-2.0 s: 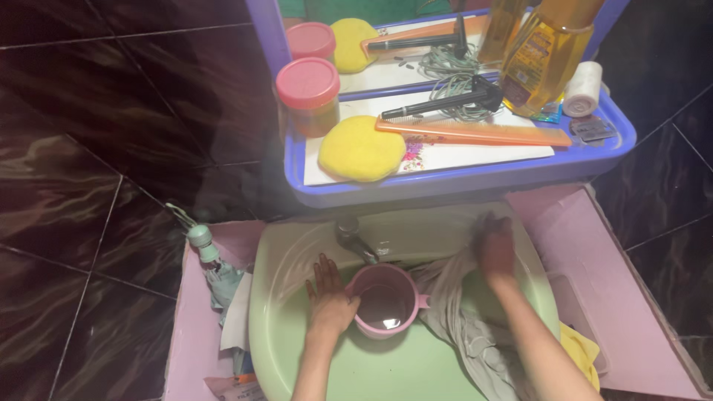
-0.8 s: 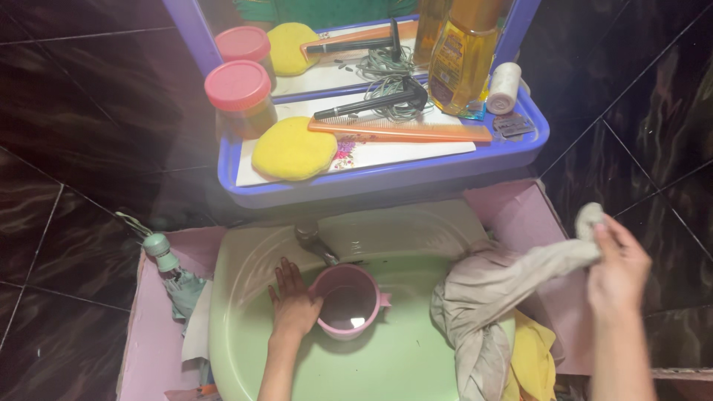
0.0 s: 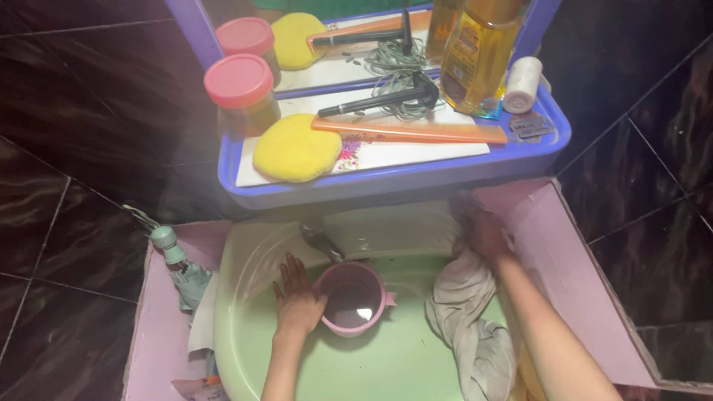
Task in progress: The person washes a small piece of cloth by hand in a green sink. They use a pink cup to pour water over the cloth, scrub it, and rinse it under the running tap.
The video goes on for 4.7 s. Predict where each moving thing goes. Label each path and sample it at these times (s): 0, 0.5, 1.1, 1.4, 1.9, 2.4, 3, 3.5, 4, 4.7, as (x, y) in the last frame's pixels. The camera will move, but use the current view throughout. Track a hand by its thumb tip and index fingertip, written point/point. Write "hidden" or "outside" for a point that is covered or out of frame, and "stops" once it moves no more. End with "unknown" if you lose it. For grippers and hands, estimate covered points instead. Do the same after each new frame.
light grey cloth: (468, 314) (483, 321) (504, 321) (491, 306) (496, 314) (478, 299) (467, 303) (511, 277) (481, 280) (489, 293)
left hand: (325, 295)/(294, 260) (343, 284)/(323, 258) (479, 353)/(478, 337) (449, 289)/(438, 278) (454, 338)/(461, 313) (448, 316)/(451, 286) (470, 329)/(443, 294) (492, 296)/(484, 283) (447, 302)/(458, 274) (322, 247)/(318, 222)
right hand: (461, 218)/(456, 203) (544, 288)/(538, 272) (560, 311)/(553, 292) (547, 301)/(539, 284) (553, 293)/(555, 276) (508, 231)/(514, 217) (468, 249)/(463, 220) (529, 232)/(522, 218) (457, 258)/(456, 229) (468, 243)/(471, 218)

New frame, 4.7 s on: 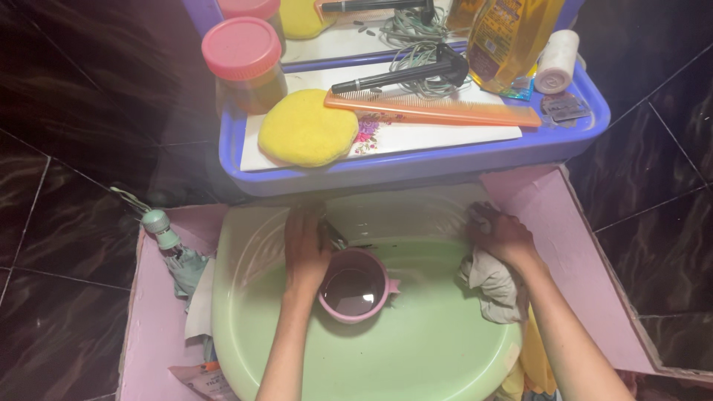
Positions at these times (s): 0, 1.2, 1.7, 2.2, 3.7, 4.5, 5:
light grey cloth: (492, 281) (446, 293) (451, 291) (454, 291) (437, 300) stops
left hand: (322, 230)/(318, 205) (339, 239)/(311, 203) (339, 235)/(319, 202) (403, 267)/(392, 225) (400, 280)/(391, 227) stops
right hand: (473, 230)/(476, 203) (464, 211)/(460, 183) (475, 210)/(478, 186) (500, 240)/(507, 216) (441, 224)/(439, 195) (447, 216)/(447, 188) (476, 235)/(491, 212)

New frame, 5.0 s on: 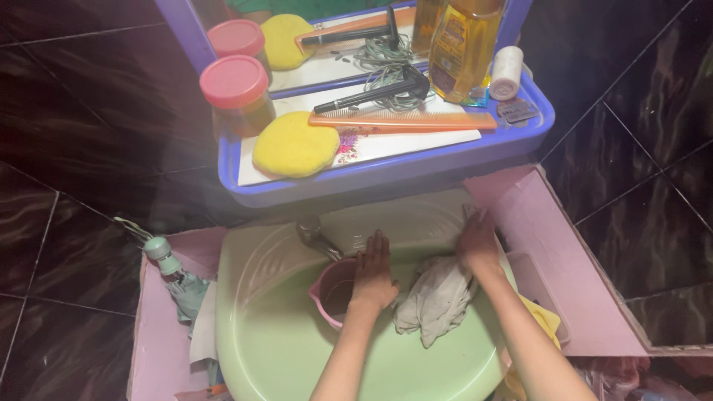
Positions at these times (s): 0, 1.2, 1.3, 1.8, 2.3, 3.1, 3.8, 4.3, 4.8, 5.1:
light grey cloth: (437, 297) (438, 297) (440, 295) (450, 306) (441, 301) (445, 307) (441, 303) (444, 309) stops
right hand: (466, 236)/(478, 212) (491, 243)/(501, 226) (489, 245)/(498, 226) (509, 313)/(512, 282) (485, 266)/(493, 236) (490, 280)/(505, 251) (475, 270)/(499, 238) (497, 299)/(496, 266) (499, 297)/(505, 267) (494, 268)/(499, 244)

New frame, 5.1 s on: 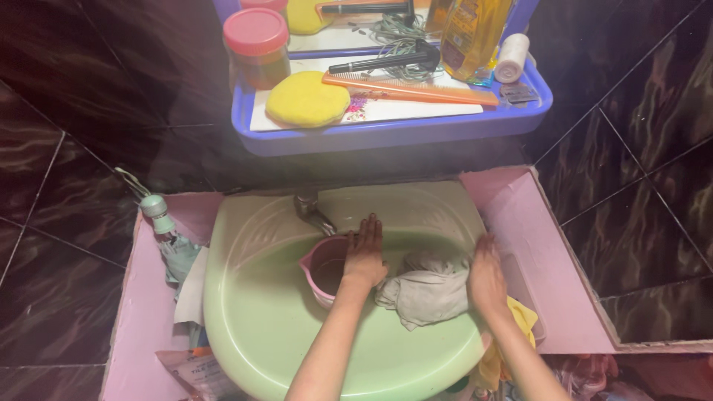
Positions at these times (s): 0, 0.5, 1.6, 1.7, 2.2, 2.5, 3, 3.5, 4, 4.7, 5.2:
light grey cloth: (426, 292) (421, 282) (370, 314) (369, 324) (367, 317) (372, 300) (381, 307) (382, 306) (382, 309) (378, 302) (386, 312)
pink plastic cup with handle: (332, 270) (343, 266) (353, 265) (360, 267) (357, 267) (349, 257) (345, 259) (347, 272) stops
left hand: (386, 265)/(377, 220) (356, 296)/(353, 267) (335, 298)/(345, 287) (342, 306)/(354, 296) (340, 291)/(337, 292) (344, 273)/(336, 259) (348, 287)/(346, 287) (345, 311)/(344, 313) (345, 319)/(347, 314) stops
right hand: (480, 257)/(487, 235) (435, 225)/(444, 208) (383, 265)/(392, 256) (377, 276)/(390, 276) (376, 272)/(387, 269) (363, 280)/(369, 270) (361, 278)/(359, 271) (354, 261)/(360, 265) (361, 280)/(354, 270) (372, 275)/(359, 272) (352, 294)/(342, 281)

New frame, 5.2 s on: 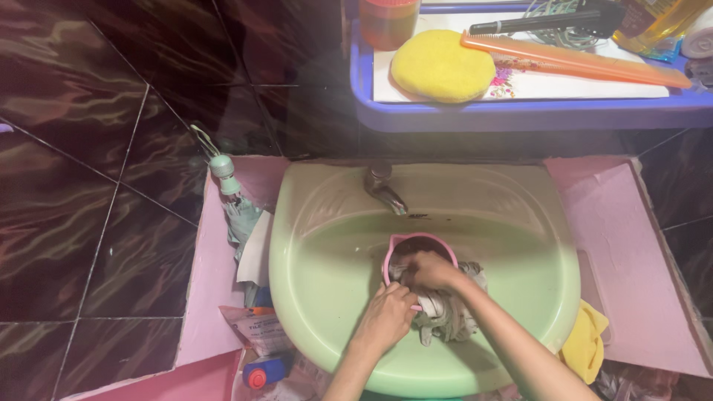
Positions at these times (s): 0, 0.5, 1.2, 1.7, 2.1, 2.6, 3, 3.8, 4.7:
light grey cloth: (446, 305) (445, 298) (450, 283) (439, 293) (437, 299) (439, 300) (439, 299) (448, 281) (445, 301)
pink plastic cup with handle: (419, 264) (417, 252) (411, 246) stops
left hand: (412, 310)/(412, 307) (426, 295)/(419, 290) (405, 241)/(425, 246) (407, 242)/(421, 236) (396, 234)/(422, 235) (401, 240)/(417, 239) (401, 239)/(410, 240) (440, 265)/(436, 261) (441, 278)/(441, 278)
right hand: (410, 281)/(397, 265) (430, 262)/(412, 253) (462, 246)/(449, 240) (417, 265)/(416, 228) (415, 258)/(420, 241) (407, 231)/(408, 241) (408, 229)/(408, 242) (434, 241)/(434, 227) (408, 227)/(411, 245)

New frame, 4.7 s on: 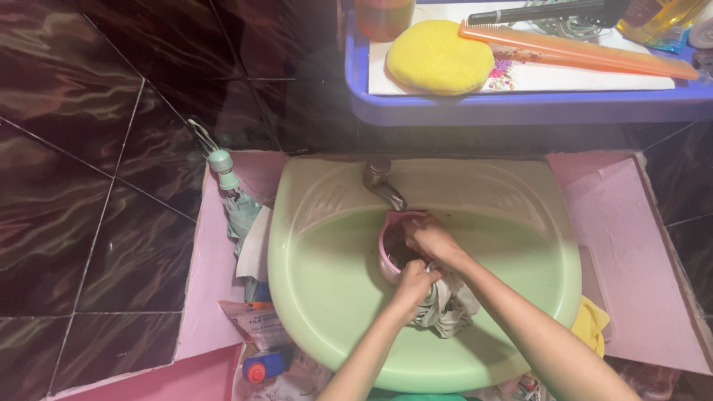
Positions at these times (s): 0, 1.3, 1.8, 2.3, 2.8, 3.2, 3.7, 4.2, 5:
light grey cloth: (443, 296) (441, 299) (441, 298) (444, 300) (447, 316) (459, 323) (472, 315) (452, 306) (447, 307)
pink plastic cup with handle: (409, 243) (409, 243) (409, 243) (409, 243) (410, 250) (440, 250) (526, 201) (514, 173) (516, 173)
left hand: (439, 273)/(440, 273) (417, 269)/(405, 249) (416, 267)/(401, 246) (423, 259)/(434, 255) (442, 293)/(444, 293) (456, 313)/(459, 313) (462, 330)/(463, 336) (440, 303)/(442, 309) (405, 296)/(416, 272)
right hand: (407, 222)/(409, 240) (401, 250)/(421, 256) (403, 247)/(421, 251) (447, 242)/(451, 222) (439, 261)/(441, 267) (475, 250)/(483, 265) (577, 199)/(578, 225) (564, 176)/(557, 177) (566, 236)/(589, 211)

